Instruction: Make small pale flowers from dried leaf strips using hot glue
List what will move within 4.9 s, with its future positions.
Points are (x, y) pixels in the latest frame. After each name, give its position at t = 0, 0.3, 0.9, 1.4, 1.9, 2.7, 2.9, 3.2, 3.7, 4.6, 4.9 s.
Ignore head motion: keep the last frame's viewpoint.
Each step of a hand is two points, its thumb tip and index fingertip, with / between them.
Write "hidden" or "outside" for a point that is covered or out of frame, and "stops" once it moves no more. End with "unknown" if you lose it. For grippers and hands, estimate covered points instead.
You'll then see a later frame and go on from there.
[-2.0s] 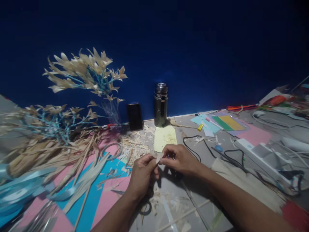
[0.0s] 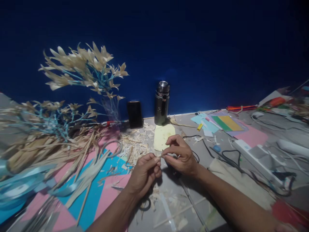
small pale dried-leaf flower: (160, 157) (160, 157) (160, 157) (158, 156) (160, 161) (165, 167) (165, 169) (163, 165) (162, 164) (161, 164) (154, 155)
left hand: (161, 159)/(156, 162) (161, 159)/(155, 162) (162, 159)/(159, 162) (160, 159)/(157, 161) (160, 162)/(160, 163) (168, 171)/(162, 176) (168, 172)/(162, 176) (164, 169)/(159, 169) (163, 163)/(160, 164) (160, 162)/(156, 163) (157, 157)/(154, 159)
right hand: (165, 154)/(162, 156) (165, 155)/(163, 157) (167, 154)/(163, 156) (168, 154)/(162, 155) (161, 162)/(162, 160) (163, 163)/(161, 159) (162, 163)/(164, 164) (163, 161)/(166, 164) (163, 158)/(163, 162) (162, 159)/(162, 164) (167, 148)/(165, 151)

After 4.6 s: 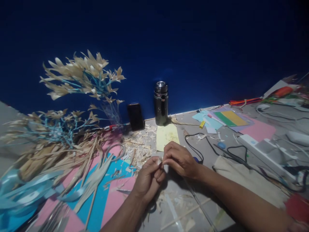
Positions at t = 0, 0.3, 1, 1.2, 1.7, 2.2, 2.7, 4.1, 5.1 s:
small pale dried-leaf flower: (163, 165) (156, 156) (164, 162) (165, 163) (166, 164) (165, 163) (167, 165) (165, 164) (156, 157)
left hand: (162, 163)/(158, 164) (159, 158)/(156, 160) (165, 161)/(162, 166) (166, 164)/(163, 166) (165, 164)/(162, 167) (165, 162)/(161, 167) (167, 165)/(163, 167) (167, 163)/(164, 165) (161, 160)/(156, 157)
right hand: (164, 160)/(164, 164) (168, 148)/(167, 152) (162, 158)/(165, 160) (163, 160)/(166, 162) (164, 161)/(166, 163) (166, 160)/(164, 162) (166, 159)/(168, 163) (165, 155)/(166, 160) (171, 145)/(170, 144)

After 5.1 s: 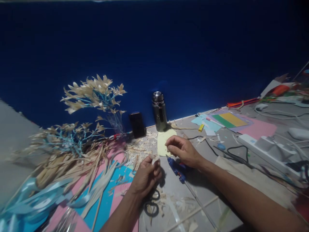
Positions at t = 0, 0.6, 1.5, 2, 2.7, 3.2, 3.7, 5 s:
small pale dried-leaf flower: (155, 159) (160, 165) (166, 171) (152, 164) (135, 161) (135, 160) (150, 166) (154, 177)
pale dried-leaf petal strip: hidden hidden hidden hidden hidden (146, 128) (154, 163) (160, 163)
left hand: (160, 161)/(156, 160) (162, 162)/(160, 164) (169, 172)/(169, 171) (155, 162)/(152, 163) (138, 160)/(135, 163) (137, 159)/(134, 162) (151, 171)/(151, 166) (156, 174)/(152, 176)
right hand: (168, 147)/(167, 146) (159, 163)/(164, 163) (163, 166)/(166, 167) (166, 135)/(168, 138) (146, 134)/(147, 130) (148, 131)/(146, 130) (158, 165)/(152, 166) (163, 161)/(165, 162)

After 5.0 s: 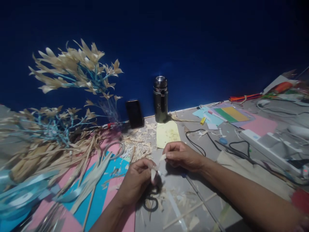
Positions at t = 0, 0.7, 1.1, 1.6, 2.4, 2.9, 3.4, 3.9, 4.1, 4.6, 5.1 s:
small pale dried-leaf flower: (154, 173) (157, 176) (160, 178) (160, 176) (155, 162) (156, 166) (163, 168) (160, 166) (160, 164) (157, 162) (160, 163)
pale dried-leaf petal strip: (163, 157) (162, 167) (162, 173) (161, 172) hidden hidden hidden hidden hidden hidden hidden
blue hot glue gun: (181, 171) (181, 171) (181, 171) (181, 171) (181, 171) (181, 171) (181, 171) (181, 171) (181, 171) (182, 156) (192, 166)
left hand: (157, 170)/(152, 171) (160, 174)/(154, 176) (162, 177)/(158, 176) (162, 177)/(156, 180) (159, 164)/(157, 166) (157, 166)/(155, 168) (161, 173)/(163, 178) (158, 168)/(155, 171) (157, 167)/(153, 170) (154, 165)/(154, 169) (158, 167)/(159, 172)
right hand: (166, 156)/(167, 157) (164, 165)/(165, 166) (163, 172)/(165, 171) (162, 170)/(164, 169) (162, 162)/(154, 162) (162, 168)/(153, 161) (161, 162)/(161, 166) (168, 157)/(166, 157) (192, 157)/(189, 155) (188, 155)/(182, 152) (185, 158)/(187, 164)

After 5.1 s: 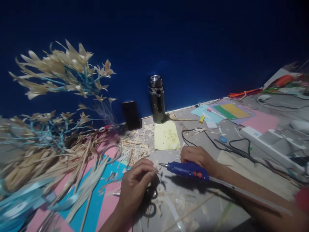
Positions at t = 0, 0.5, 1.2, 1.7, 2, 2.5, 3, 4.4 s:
small pale dried-leaf flower: (156, 167) (159, 171) (161, 171) (161, 172) (160, 171) (159, 171) (159, 170) (161, 176)
blue hot glue gun: (187, 170) (185, 169) (186, 169) (187, 169) (188, 169) (186, 165) (188, 167) (186, 157)
right hand: (182, 160)/(185, 166) (182, 160)/(185, 166) (182, 158)/(187, 167) (183, 159)/(189, 168) (184, 158)/(190, 168) (184, 156)/(190, 165) (185, 158)/(192, 167) (157, 173)/(160, 169)

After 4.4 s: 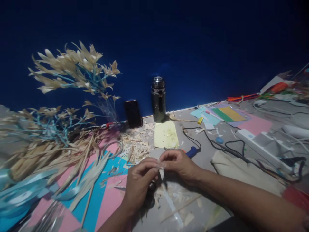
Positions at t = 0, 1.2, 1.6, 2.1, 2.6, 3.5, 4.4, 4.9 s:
small pale dried-leaf flower: (161, 169) (165, 175) (165, 175) (164, 172) (161, 170) (163, 171) (159, 166) (160, 167)
left hand: (158, 167)/(159, 170) (157, 173)/(162, 174) (158, 174)/(165, 174) (158, 171)/(159, 175) (163, 170)/(160, 174) (165, 172)/(162, 173) (160, 165)/(156, 169) (160, 165)/(157, 168)
right hand: (158, 166)/(160, 164) (170, 169)/(167, 172) (170, 170)/(167, 174) (171, 166)/(166, 165) (166, 167)/(164, 168) (165, 166)/(168, 173) (161, 169)/(162, 169) (161, 163)/(163, 165)

